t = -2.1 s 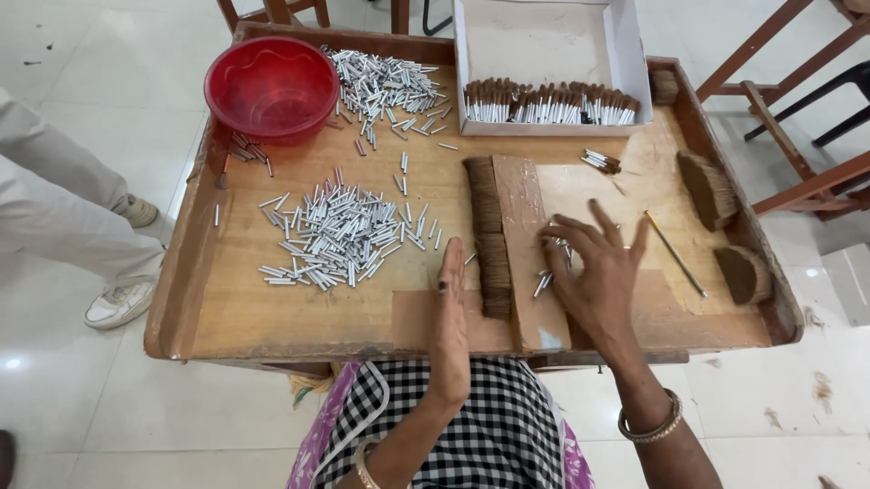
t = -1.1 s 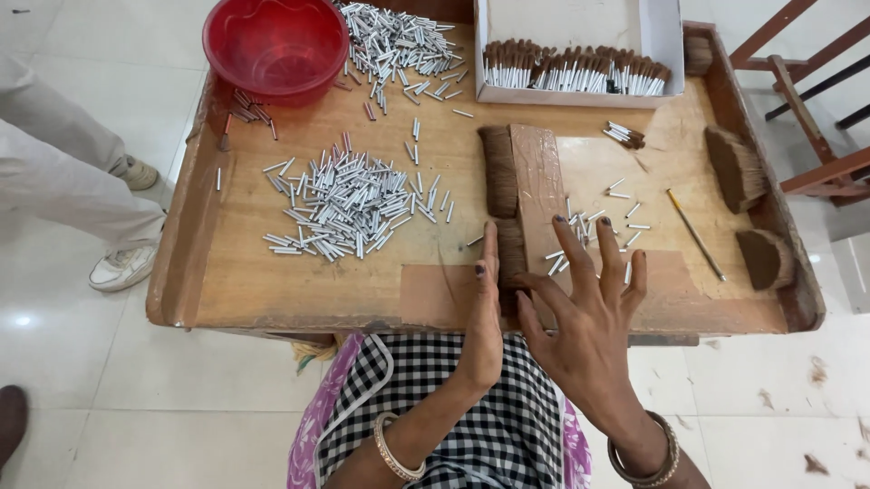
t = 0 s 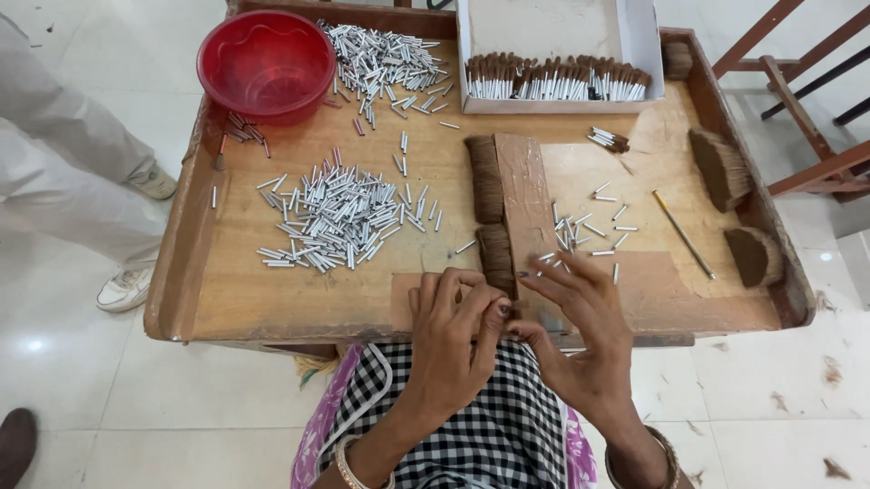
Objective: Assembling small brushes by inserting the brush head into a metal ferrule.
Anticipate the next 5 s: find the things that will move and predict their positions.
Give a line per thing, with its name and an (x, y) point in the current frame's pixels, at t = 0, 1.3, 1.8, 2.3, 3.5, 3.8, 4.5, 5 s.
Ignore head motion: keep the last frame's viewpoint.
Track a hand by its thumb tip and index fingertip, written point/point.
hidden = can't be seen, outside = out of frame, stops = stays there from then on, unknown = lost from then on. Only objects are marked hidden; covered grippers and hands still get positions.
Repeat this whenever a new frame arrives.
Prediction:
silver metal ferrule: (465, 246) (511, 312) (501, 319) (489, 322) hidden hidden hidden hidden
tuft of brown bristles: hidden hidden hidden hidden (497, 282) (507, 297) (496, 322) (484, 312)
left hand: (502, 305)/(501, 301) (502, 305)/(498, 305) (476, 311)/(483, 312) (474, 317)/(476, 310) (491, 294)/(485, 280) (495, 295)/(497, 274) (486, 319)/(484, 318) (366, 260)/(362, 257)
right hand: (517, 317)/(526, 280) (531, 310)/(531, 306) (537, 326)/(522, 309) (519, 330)/(499, 311) (502, 293)/(502, 285) (519, 304)/(521, 295) (518, 313)/(504, 305) (518, 314)/(493, 306)

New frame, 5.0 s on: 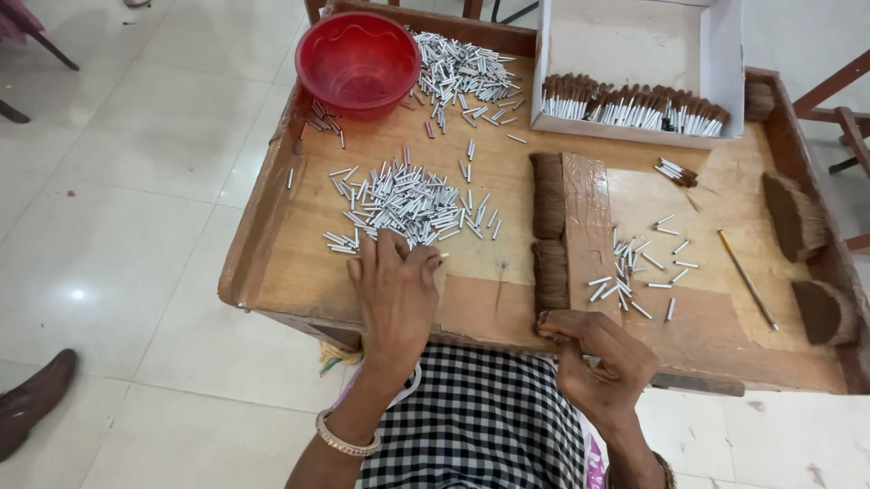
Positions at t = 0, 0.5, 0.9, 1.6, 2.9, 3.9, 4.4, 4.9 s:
silver metal ferrule: (442, 257) (539, 338) (535, 335) (532, 327) (557, 341) hidden hidden hidden
tuft of brown bristles: hidden hidden hidden hidden hidden hidden (570, 301) (586, 332)
left hand: (431, 255)/(428, 252) (535, 330)/(527, 328) (527, 328)/(519, 327) (513, 321)/(511, 321) (528, 341)/(536, 348) (553, 328)/(549, 281) (556, 307)/(555, 290) (573, 327)/(567, 319)
right hand: (576, 334)/(554, 321) (564, 341)/(560, 334) (568, 347)/(560, 330) (548, 332)/(553, 302) unknown

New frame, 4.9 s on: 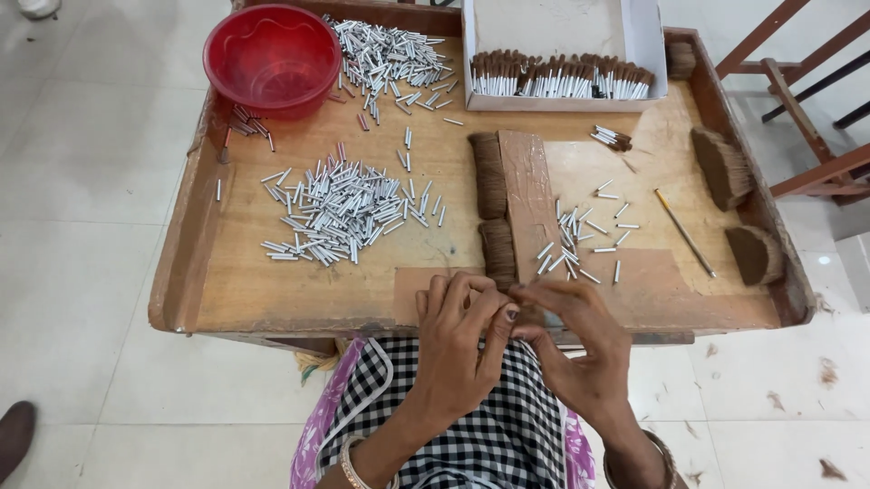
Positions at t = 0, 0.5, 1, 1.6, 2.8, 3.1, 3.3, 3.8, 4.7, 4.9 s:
silver metal ferrule: hidden (433, 302) (484, 323) (494, 333) (499, 351) hidden hidden hidden hidden hidden
tuft of brown bristles: (523, 314) (511, 337) (497, 325) (504, 335) hidden hidden hidden hidden hidden hidden
tuft of brown bristles: hidden hidden hidden hidden hidden hidden hidden (513, 301) (499, 324) (491, 307)
left hand: (509, 312)/(505, 304) (506, 336)/(500, 333) (456, 320)/(458, 315) (483, 326)/(478, 329) (485, 336)/(485, 342) (491, 332)/(476, 282) (488, 318)/(479, 273) (498, 298)/(497, 282) (492, 323)/(487, 319) (432, 260)/(427, 254)
right hand: (527, 325)/(530, 289) (526, 336)/(517, 324) (518, 330)/(507, 324) (526, 329)/(514, 324) (532, 345)/(516, 343) (529, 297)/(536, 276) (504, 297)/(507, 289) (520, 307)/(524, 299) (515, 324)/(505, 312) (523, 309)/(504, 301)

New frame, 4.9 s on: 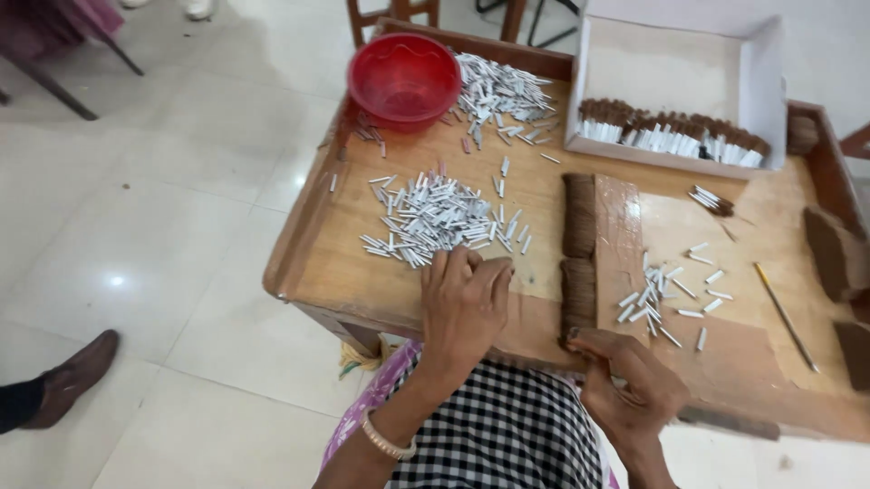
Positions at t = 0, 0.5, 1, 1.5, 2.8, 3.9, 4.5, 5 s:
silver metal ferrule: hidden (567, 328) (566, 339) (562, 347) hidden hidden hidden hidden
silver metal ferrule: hidden hidden hidden hidden hidden hidden (470, 251) (567, 354)
tuft of brown bristles: (570, 341) (583, 326) (576, 343) hidden hidden hidden hidden hidden
tuft of brown bristles: hidden hidden hidden hidden (581, 323) (589, 361) (567, 342) (577, 357)
left hand: (520, 281)/(516, 275) (535, 328)/(548, 317) (544, 336)/(544, 336) (538, 342)/(545, 337) (567, 343)/(572, 306) (573, 351)/(582, 353) (465, 257)/(461, 253) (560, 346)/(553, 347)
right hand: (601, 352)/(585, 339) (599, 339)/(592, 325) (598, 356)/(594, 334) (589, 361)/(581, 336) (585, 336)/(589, 331) (618, 357)/(608, 349) (597, 351)/(581, 338) (586, 358)/(590, 351)

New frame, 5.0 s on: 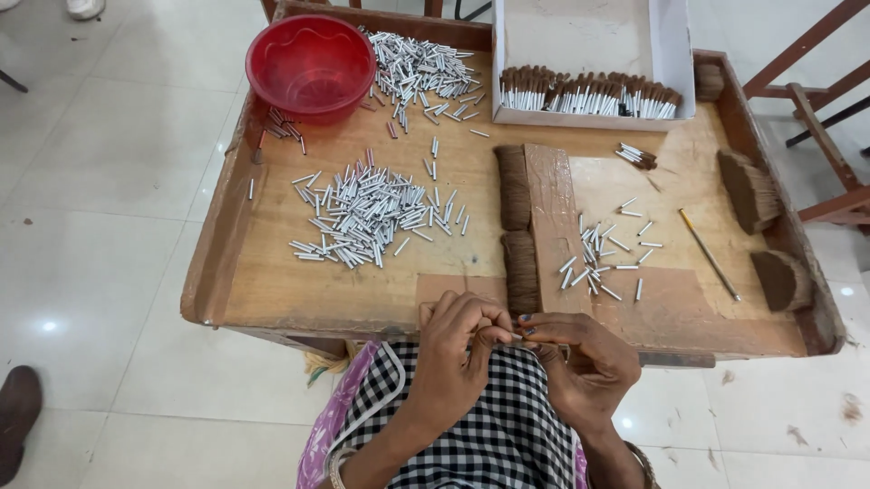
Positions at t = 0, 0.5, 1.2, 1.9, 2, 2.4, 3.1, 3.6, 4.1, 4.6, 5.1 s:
silver metal ferrule: (515, 336) (515, 334) (514, 338) (525, 357) (536, 342) hidden hidden hidden hidden hidden hidden
silver metal ferrule: (401, 246) (401, 246) (401, 246) (401, 246) (401, 246) (401, 246) (401, 246) (401, 246) (401, 246) (515, 335) (508, 333)
tuft of brown bristles: hidden hidden hidden hidden hidden hidden (541, 325) (537, 341) (517, 324) (526, 337) (519, 336)
left hand: (507, 329)/(501, 331) (503, 329)/(498, 327) (491, 329)/(492, 329) (503, 346)/(508, 350) (508, 342)/(512, 336) (513, 338)/(501, 287) (524, 320)/(531, 307) (524, 336)/(529, 337) (419, 265)/(410, 252) (504, 328)/(501, 328) (489, 325)/(491, 325)
right hand: (535, 335)/(537, 328) (543, 342)/(535, 321) (544, 336)/(533, 329) (561, 357)/(546, 352) (575, 345)/(563, 338) (532, 316)/(536, 307) (549, 331)/(556, 322) (571, 337)/(555, 330) (541, 324)/(527, 318) (536, 332)/(536, 329) (541, 338)/(533, 323)

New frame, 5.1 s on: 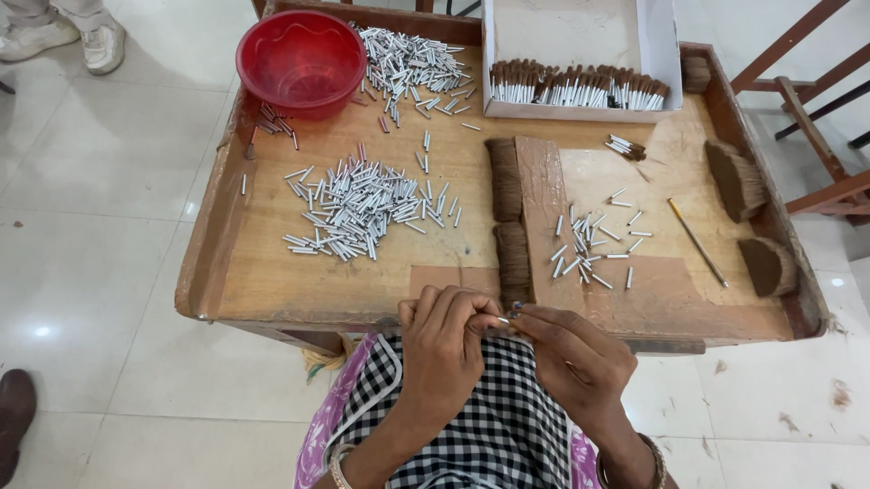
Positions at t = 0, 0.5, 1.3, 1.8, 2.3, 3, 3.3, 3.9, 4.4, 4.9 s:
silver metal ferrule: hidden hidden hidden hidden hidden hidden (420, 229) (511, 326) (506, 322) (502, 321)
tuft of brown bristles: hidden hidden hidden (522, 287) (535, 310) (515, 322) (513, 307) (522, 326) (518, 325) (512, 324)
left hand: (484, 314)/(486, 314) (484, 316)/(484, 312) (512, 348)/(497, 293) (514, 305)/(514, 281) (523, 311)/(521, 302) (508, 326)/(504, 321) (418, 231)/(422, 223) (497, 321)/(498, 320) (489, 317)/(488, 318) (481, 315)/(483, 317)
right hand: (536, 325)/(528, 310) (526, 329)/(511, 307) (540, 310)/(548, 299) (526, 301)/(529, 293) (540, 316)/(549, 302) (528, 321)/(520, 313) (540, 309)/(523, 302) (533, 324)/(531, 319) (530, 329)/(524, 309) (528, 328)/(517, 303)

